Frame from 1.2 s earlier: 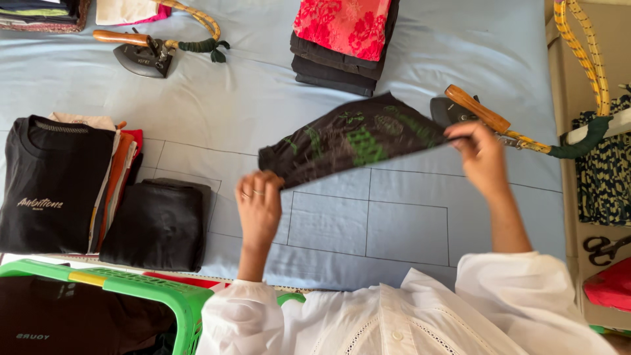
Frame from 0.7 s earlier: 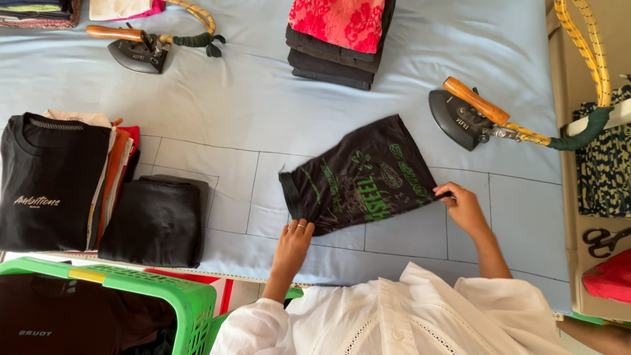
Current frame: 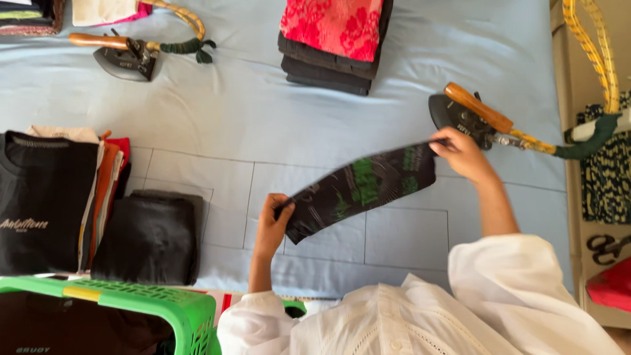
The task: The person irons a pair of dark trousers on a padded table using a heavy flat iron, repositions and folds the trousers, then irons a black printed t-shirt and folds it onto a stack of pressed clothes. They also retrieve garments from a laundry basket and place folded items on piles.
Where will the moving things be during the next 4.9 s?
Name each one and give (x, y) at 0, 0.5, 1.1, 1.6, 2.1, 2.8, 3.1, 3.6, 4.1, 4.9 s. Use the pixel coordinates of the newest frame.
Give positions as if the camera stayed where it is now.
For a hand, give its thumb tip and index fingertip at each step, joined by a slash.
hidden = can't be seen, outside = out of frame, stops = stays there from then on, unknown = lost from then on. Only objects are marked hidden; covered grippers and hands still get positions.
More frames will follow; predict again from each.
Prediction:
black garment with green print: (363, 187) (349, 178) (349, 173) (353, 198) (343, 217) (349, 214) (350, 214) (344, 213) (351, 211) (342, 211)
left hand: (292, 203)/(288, 200) (284, 188)/(269, 175) (301, 222)/(308, 204) (277, 225)/(278, 213) (284, 220)/(262, 223) (280, 224)/(279, 211) (292, 216)/(293, 206) (297, 214)/(297, 191) (313, 193)/(331, 171) (355, 204)/(353, 178)
right hand: (429, 145)/(429, 140) (398, 127)/(401, 111) (401, 183)/(386, 167) (416, 166)/(416, 160) (375, 179)/(378, 154) (373, 203)/(359, 186) (373, 195)/(352, 180) (375, 188)/(354, 171) (388, 168)/(363, 151) (458, 114)/(475, 89)

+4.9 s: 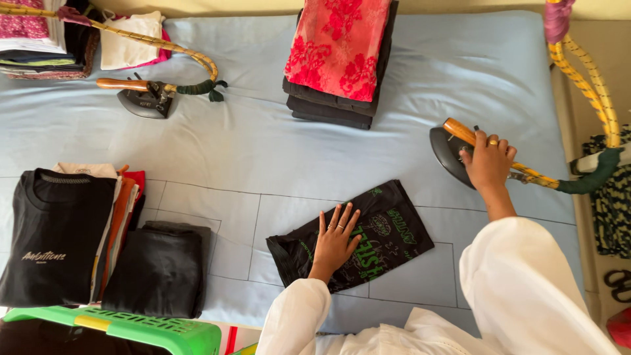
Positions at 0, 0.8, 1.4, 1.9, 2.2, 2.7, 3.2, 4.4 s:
black garment with green print: (355, 237) (355, 237) (355, 237) (355, 237) (355, 237) (353, 237) (353, 237) (386, 223)
flat iron with wooden handle: (465, 154) (402, 204) (355, 220) (381, 216) (430, 212) (476, 210) stops
left hand: (360, 235)/(358, 210) (340, 233)/(334, 209) (305, 249)/(299, 228) (303, 248)/(295, 228) (304, 247)/(295, 226) (290, 247)/(273, 251) (300, 247)/(288, 240) (381, 229)/(368, 203)
right hand: (460, 147)/(475, 123) (402, 198)/(410, 193) (352, 214)/(359, 209) (388, 209)/(397, 201) (440, 202)/(450, 199) (453, 191)/(481, 170) (327, 234)/(331, 205) (422, 230)/(426, 222)

